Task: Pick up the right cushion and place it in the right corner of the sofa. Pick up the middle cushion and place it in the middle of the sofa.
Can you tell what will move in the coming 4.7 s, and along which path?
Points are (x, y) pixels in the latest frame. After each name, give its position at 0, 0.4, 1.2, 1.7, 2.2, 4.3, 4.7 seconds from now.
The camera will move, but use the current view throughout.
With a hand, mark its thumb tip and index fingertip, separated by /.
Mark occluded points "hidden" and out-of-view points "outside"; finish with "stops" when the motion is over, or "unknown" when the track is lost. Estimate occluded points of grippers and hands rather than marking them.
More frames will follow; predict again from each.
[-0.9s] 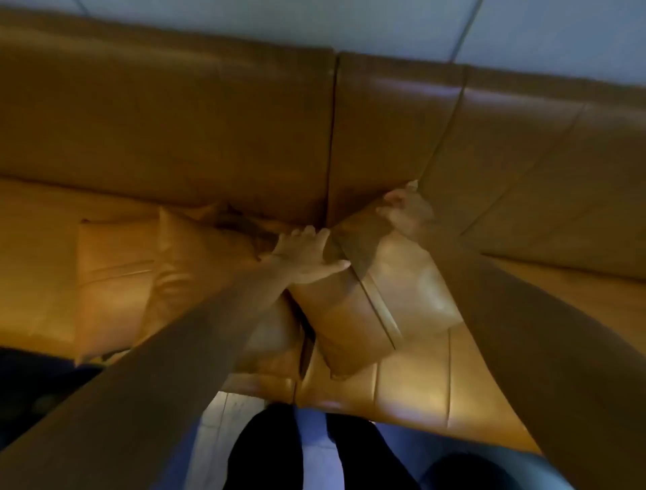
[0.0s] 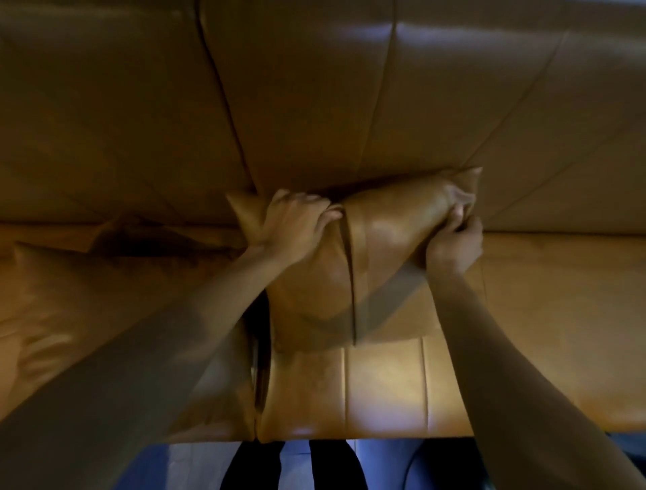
tan leather cushion: (355, 265) (376, 241) (390, 232) (399, 228) (435, 224) stops
orange-brown leather cushion: (131, 333) (131, 333) (131, 333) (131, 333) (131, 333) (238, 324) (243, 320)
left hand: (336, 210)/(321, 224) (383, 181)/(370, 182) (321, 179)/(300, 177) (313, 181)/(306, 177) (64, 305)/(39, 284) (164, 300)/(134, 213) (170, 218)/(173, 194)
right hand: (465, 209)/(455, 224) (506, 199)/(489, 214) (513, 197)/(486, 202) (555, 186)/(561, 190) (154, 269)/(180, 244) unknown

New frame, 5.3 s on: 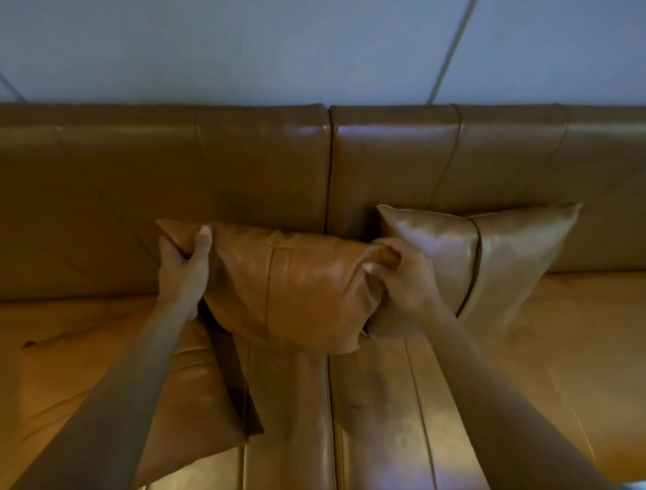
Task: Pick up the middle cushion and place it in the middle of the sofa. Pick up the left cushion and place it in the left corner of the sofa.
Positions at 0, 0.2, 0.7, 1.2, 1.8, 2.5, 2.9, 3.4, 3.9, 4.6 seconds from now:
orange-brown leather cushion: (285, 288) (282, 286) (282, 283) (285, 283) (278, 271) stops
orange-brown leather cushion: (136, 394) (136, 394) (136, 394) (136, 394) (136, 394) (124, 397) (83, 379) (64, 309) (88, 288) (59, 292)
left hand: (208, 224)/(181, 226) (215, 240)/(188, 236) (231, 257)/(188, 234) (232, 254)/(186, 230) (109, 340)/(74, 335) (60, 387)/(26, 387) (12, 403)/outside (57, 359)/(67, 387) (78, 319)/(72, 351) (62, 300)/(33, 297)
right hand: (367, 266)/(373, 244) (361, 229)/(374, 209) (325, 248)/(378, 220) (327, 240)/(376, 212) (135, 328)/(145, 293) (146, 339)/(198, 319) (55, 325)/(94, 283) outside (37, 278)/(29, 227) (62, 279)/(63, 238)

